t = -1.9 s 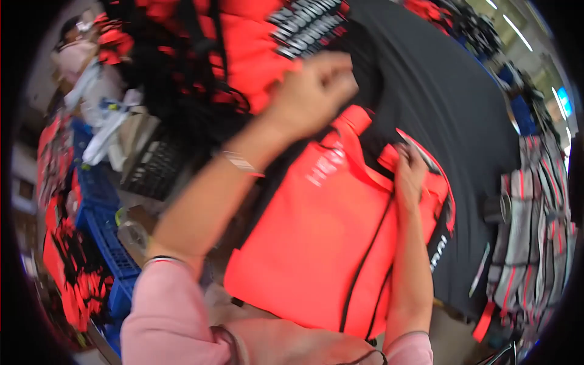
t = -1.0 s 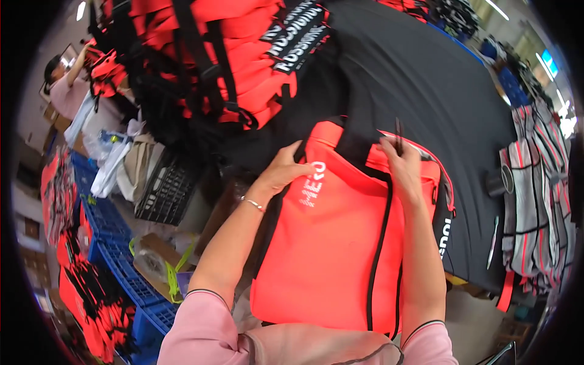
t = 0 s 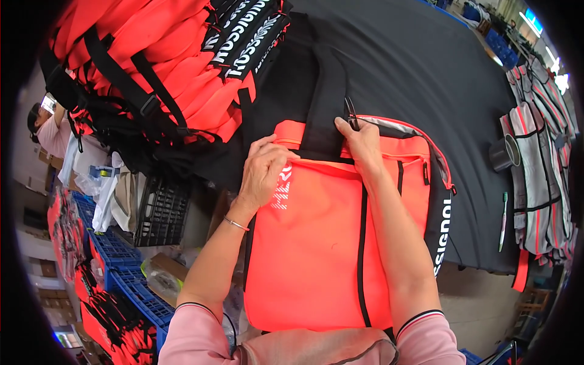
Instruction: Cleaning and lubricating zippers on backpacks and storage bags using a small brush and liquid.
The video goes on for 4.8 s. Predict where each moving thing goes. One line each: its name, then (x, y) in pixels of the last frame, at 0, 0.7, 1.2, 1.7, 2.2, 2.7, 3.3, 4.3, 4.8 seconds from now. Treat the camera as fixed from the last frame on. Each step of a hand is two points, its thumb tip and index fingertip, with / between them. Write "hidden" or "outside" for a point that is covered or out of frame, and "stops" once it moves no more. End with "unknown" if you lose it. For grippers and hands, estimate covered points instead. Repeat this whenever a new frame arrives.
neon red backpack with black straps: (339, 228) (343, 227) (346, 228) (348, 227) (347, 223) (337, 231) (336, 245) (348, 234) (350, 232)
small black thread snips: (351, 115) (339, 130) (314, 149) (311, 154) (355, 111) (356, 141) (410, 202) (366, 258) (344, 269)
left hand: (285, 159)/(291, 157) (295, 151)/(290, 150) (292, 152)/(287, 154) (294, 151)/(289, 154) (251, 142)/(263, 152) (285, 46)/(304, 61) (354, 260)/(368, 222) (326, 271)/(326, 258) (327, 272)/(330, 259)
right hand: (338, 120)/(343, 136) (333, 135)/(341, 128) (317, 156)/(327, 149) (316, 158)/(323, 152) (344, 106)/(356, 106) (341, 145)/(348, 164) (387, 204)/(386, 200) (368, 262)/(365, 252) (346, 274)/(353, 268)

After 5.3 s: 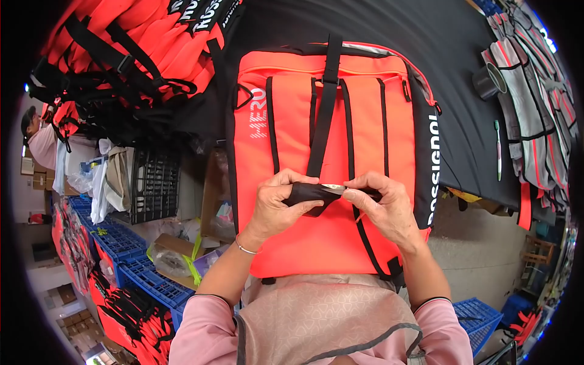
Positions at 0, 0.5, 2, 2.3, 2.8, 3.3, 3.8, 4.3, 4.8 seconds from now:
neon red backpack with black straps: (334, 155) (335, 161) (321, 176) (323, 172) (331, 167) (331, 161) (331, 161) (332, 161) (328, 168)
small black thread snips: (342, 191) (371, 172) (310, 214) (314, 207) (321, 205) (335, 237) (334, 237) (334, 239) (333, 226)
left hand: (318, 203)/(319, 188) (274, 240)/(281, 231) (289, 272)/(292, 252) (295, 265)/(298, 251) (291, 238)/(297, 237) (291, 226)/(295, 231) (294, 227)/(293, 235) (295, 229)/(295, 235) (305, 230)/(307, 234)
right hand: (343, 194)/(347, 194) (355, 182)/(360, 164) (291, 232)/(304, 201) (295, 222)/(308, 195) (308, 210)/(317, 194) (336, 243)/(346, 230) (331, 245)/(343, 231) (331, 246)/(343, 233) (335, 232)/(336, 226)

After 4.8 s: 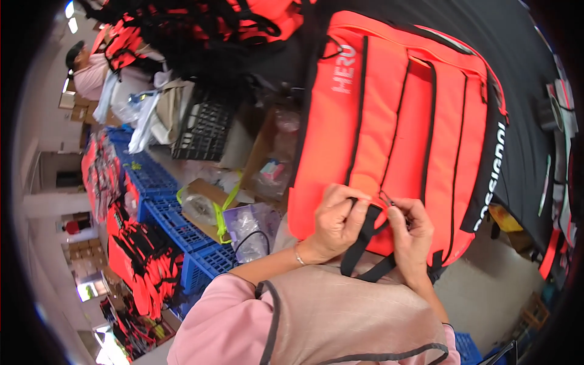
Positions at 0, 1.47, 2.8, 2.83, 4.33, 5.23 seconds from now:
small black thread snips: (390, 203) (384, 211) (389, 210) (389, 210) (402, 195) (412, 194)
left hand: (363, 198)/(363, 204) (350, 195)/(352, 200) (347, 193)/(350, 200) (348, 193)/(350, 200) (340, 186)/(349, 197) (342, 185)/(349, 199)
right hand: (390, 208)/(392, 203) (384, 214)/(389, 213) (385, 217)/(395, 212) (385, 217)/(394, 212) (404, 195)/(399, 196) (391, 198)/(403, 185)

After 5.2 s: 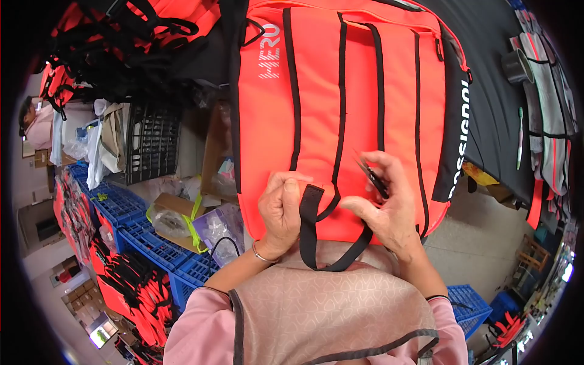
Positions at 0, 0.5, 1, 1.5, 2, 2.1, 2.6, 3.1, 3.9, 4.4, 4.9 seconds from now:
small black thread snips: (372, 177) (332, 184) (345, 187) (412, 165) (329, 247) (330, 254) (384, 110) (401, 116) (323, 220) (384, 220) (333, 212)
left hand: (291, 181)/(304, 193) (295, 182)/(308, 190) (294, 182)/(302, 199) (291, 183)/(296, 199) (299, 168)/(311, 173) (304, 163)/(312, 168) (309, 163)/(310, 171) (327, 179)/(318, 190) stops
right hand: (348, 186)/(360, 168) (329, 190)/(337, 183) (327, 195)/(333, 188) (374, 180)/(374, 190) (313, 258)/(333, 224) (322, 260)/(331, 229) (358, 136)/(362, 121) (376, 119)/(379, 119) (332, 206)/(325, 198) (357, 232)/(360, 223) (339, 207)/(330, 200)

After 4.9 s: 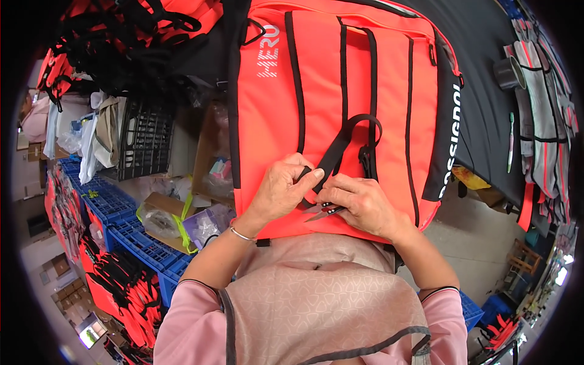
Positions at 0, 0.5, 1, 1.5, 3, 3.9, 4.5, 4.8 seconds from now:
small black thread snips: (326, 210) (368, 210) (322, 217) (333, 209) (349, 195) (319, 188) (319, 171) (312, 222)
left hand: (320, 173)/(309, 187) (319, 174)/(310, 184) (318, 172)/(311, 184) (319, 170)/(313, 181) (313, 152)/(310, 167) (316, 156)/(313, 174) (314, 151)/(314, 167) (310, 149)/(310, 163)
right hand: (332, 205)/(323, 198) (347, 212)/(350, 212) (329, 207)/(319, 194) (343, 199)/(331, 188) (324, 202)/(327, 199) (330, 184)/(329, 176) (328, 176)/(325, 167) (303, 229)/(301, 217)

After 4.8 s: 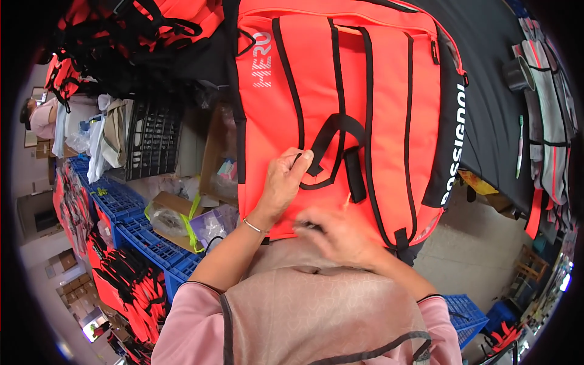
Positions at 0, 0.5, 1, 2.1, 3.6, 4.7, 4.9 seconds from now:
small black thread snips: (310, 226) (361, 197) (345, 195) (352, 196) (345, 194) (342, 191) (353, 197)
left hand: (311, 152)/(311, 166) (306, 166)/(312, 172) (306, 164)/(310, 174) (308, 161)/(310, 177) (310, 164)/(311, 180) (309, 163)/(312, 178) (320, 163)/(327, 168)
right hand: (301, 233)/(300, 221) (340, 203)/(348, 182) (341, 208)/(355, 190) (348, 206)/(361, 192) (345, 203)/(355, 190) (346, 201)/(352, 193) (354, 206)/(358, 200)

